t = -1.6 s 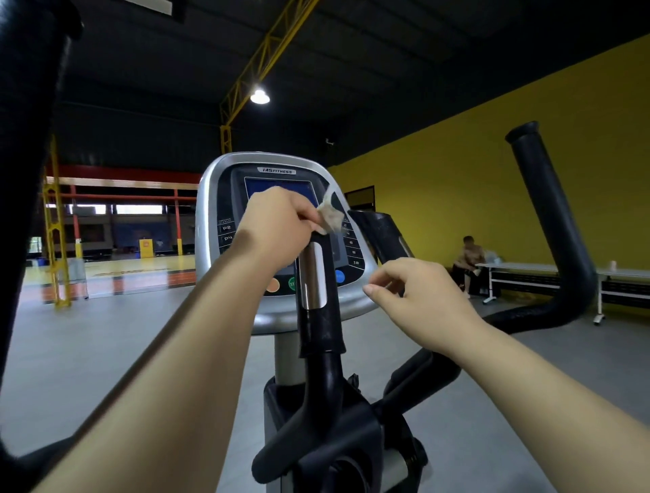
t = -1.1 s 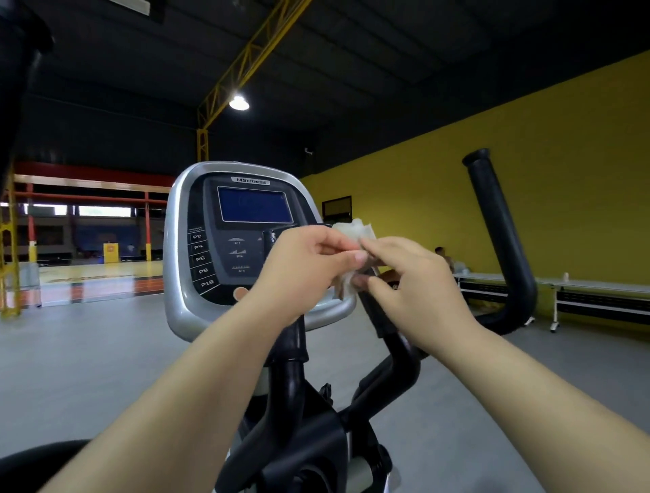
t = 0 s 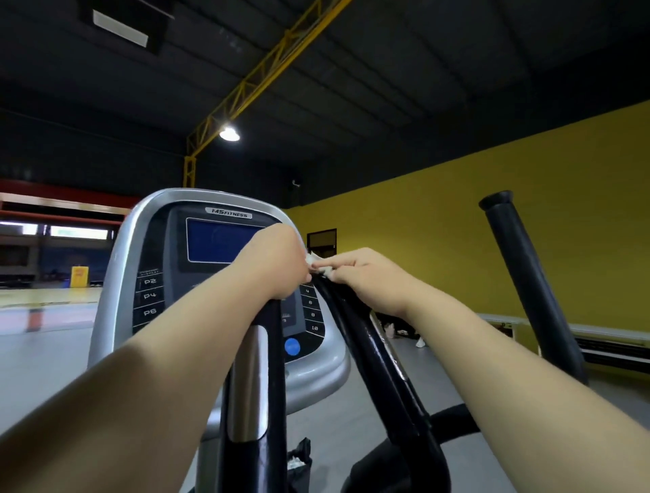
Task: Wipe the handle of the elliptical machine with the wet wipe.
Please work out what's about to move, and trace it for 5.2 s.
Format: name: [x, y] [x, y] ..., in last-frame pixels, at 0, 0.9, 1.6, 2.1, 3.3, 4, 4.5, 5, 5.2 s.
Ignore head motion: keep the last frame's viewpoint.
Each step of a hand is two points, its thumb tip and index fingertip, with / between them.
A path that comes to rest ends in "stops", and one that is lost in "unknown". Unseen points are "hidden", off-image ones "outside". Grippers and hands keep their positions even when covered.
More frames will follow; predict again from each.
white wet wipe: [319, 266] [374, 293] [405, 346] [395, 391] [369, 288] [374, 311] [420, 390] [363, 334] [325, 304]
left hand: [306, 268]/[306, 265] [330, 277]/[327, 275] [332, 278]/[332, 284] [328, 277]/[337, 278] [296, 281]/[345, 258] [302, 292]/[343, 279] [307, 295]/[344, 281] [281, 315]/[287, 274] [287, 316]/[271, 271]
right hand: [330, 273]/[303, 267] [367, 309]/[360, 291] [399, 365]/[387, 342] [397, 431]/[390, 402] [374, 300]/[356, 283] [380, 313]/[369, 326] [422, 392]/[409, 412] [386, 368]/[371, 361] [361, 350]/[345, 328]

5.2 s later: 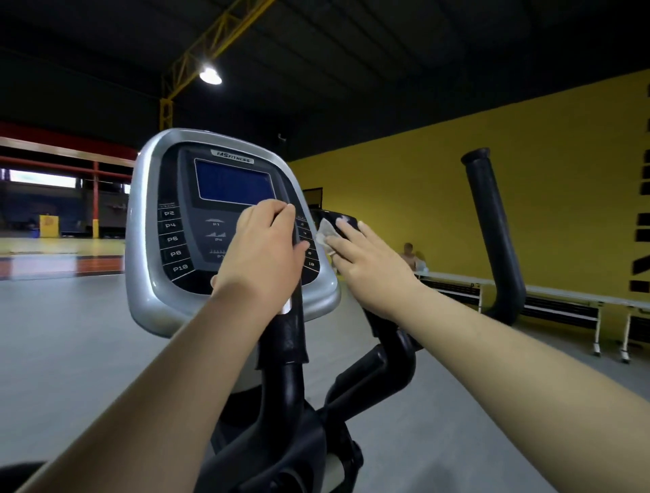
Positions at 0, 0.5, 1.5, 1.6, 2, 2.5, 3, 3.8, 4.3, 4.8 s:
white wet wipe: [326, 235] [333, 227] [347, 211] [353, 211] [368, 330] [421, 350] outside hidden hidden hidden
left hand: [302, 234]/[287, 199] [296, 235]/[289, 206] [295, 230]/[294, 219] [295, 230]/[293, 219] [297, 248]/[297, 231] [314, 346]/[302, 350] outside unknown
right hand: [355, 271]/[342, 254] [345, 299]/[358, 294] [350, 210]/[342, 231] [350, 212]/[339, 234] [387, 277]/[392, 303] [420, 351]/[420, 368] outside unknown

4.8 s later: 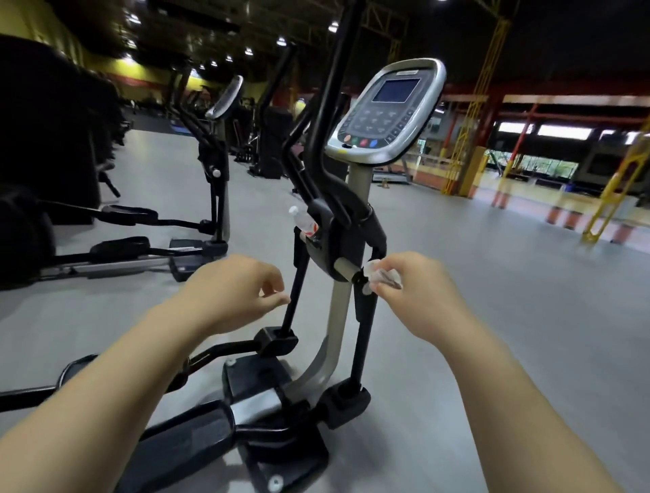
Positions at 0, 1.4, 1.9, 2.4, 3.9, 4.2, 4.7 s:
white wet wipe: [380, 276] [350, 0] [341, 4] [329, 70] [349, 61] [359, 23] [336, 91]
left hand: [294, 289]/[285, 290] [323, 87]/[332, 74] [322, 87]/[332, 79] [305, 116]/[317, 100] [337, 62]/[341, 53] [333, 67]/[332, 49] [331, 98]/[331, 71]
right hand: [378, 274]/[367, 276] [353, 7]/outside [341, 8]/[351, 6] [334, 72]/[337, 66] [353, 66]/[350, 68] [364, 33]/[358, 28] [342, 98]/[340, 88]

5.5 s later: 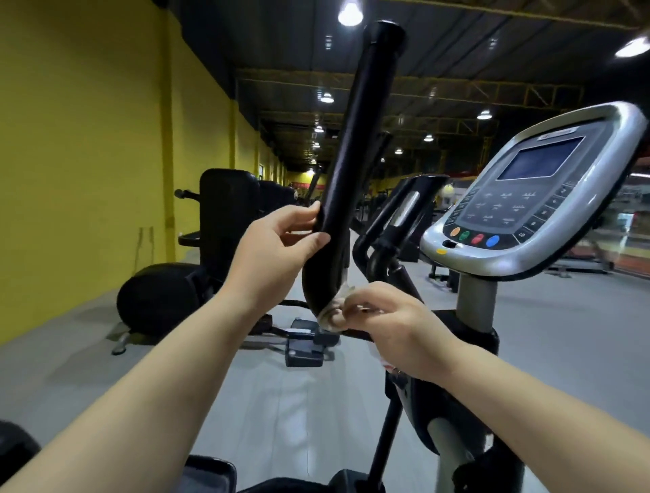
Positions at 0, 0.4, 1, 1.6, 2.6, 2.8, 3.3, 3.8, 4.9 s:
white wet wipe: [333, 313] [396, 99] [358, 196] [334, 290] [386, 85] [350, 200] [335, 266] [351, 240] [403, 108]
left hand: [329, 233]/[332, 203] [342, 178]/[343, 165] [347, 149]/[348, 135] [349, 203]/[337, 172] [379, 123]/[376, 108] [373, 139]/[389, 132] [361, 170]/[372, 157] [362, 172]/[373, 163] [363, 129]/[366, 120]
right hand: [347, 315]/[330, 325] [417, 108]/[406, 86] [363, 198]/[361, 189] [352, 283]/[344, 291] [375, 109]/[387, 97] [354, 208]/[361, 204] [329, 263]/[356, 265] [350, 233]/[358, 232] [407, 107]/[410, 102]

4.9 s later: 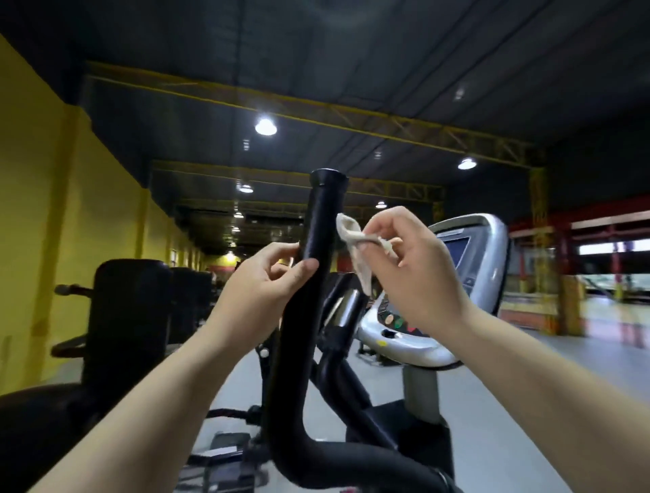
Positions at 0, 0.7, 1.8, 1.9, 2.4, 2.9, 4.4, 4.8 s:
white wet wipe: [356, 242] [344, 195] [277, 293] [273, 349] [268, 414] [306, 205] hidden [285, 235]
left hand: [320, 259]/[321, 249] [310, 271]/[309, 255] [276, 365]/[286, 363] [272, 375]/[279, 372] [272, 408]/[278, 398] [277, 345]/[288, 344] [319, 457]/[333, 446] [294, 363]/[295, 365]
right hand: [358, 240]/[363, 238] [337, 197]/[326, 168] [296, 315]/[278, 308] [294, 364]/[270, 365] [272, 446]/[266, 448] [316, 198]/[313, 217] [288, 404]/[297, 414] [279, 223]/[285, 228]

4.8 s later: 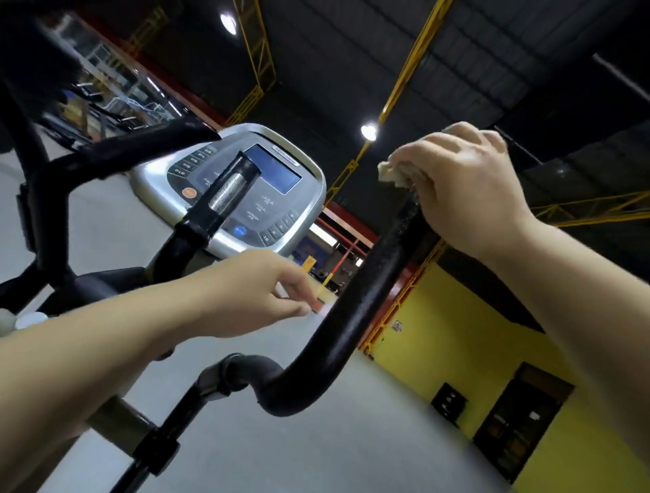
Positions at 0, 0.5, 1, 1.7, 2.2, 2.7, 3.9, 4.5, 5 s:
white wet wipe: [393, 173] [434, 154] [442, 149] [481, 234] [435, 321] [372, 328] [266, 165] [243, 196] [243, 200]
left hand: [315, 303]/[321, 307] [454, 205]/[429, 188] [443, 216]/[423, 207] [414, 314]/[403, 286] [452, 391]/[443, 390] [381, 378]/[367, 380] [223, 241]/[208, 219] [198, 242]/[184, 227] [201, 242]/[184, 230]
right hand: [414, 166]/[396, 163] [461, 158]/[438, 151] [457, 159]/[446, 148] [494, 239]/[481, 227] [445, 319]/[435, 314] [377, 329]/[373, 329] [267, 172]/[266, 168] [243, 206]/[239, 208] [245, 204]/[240, 205]

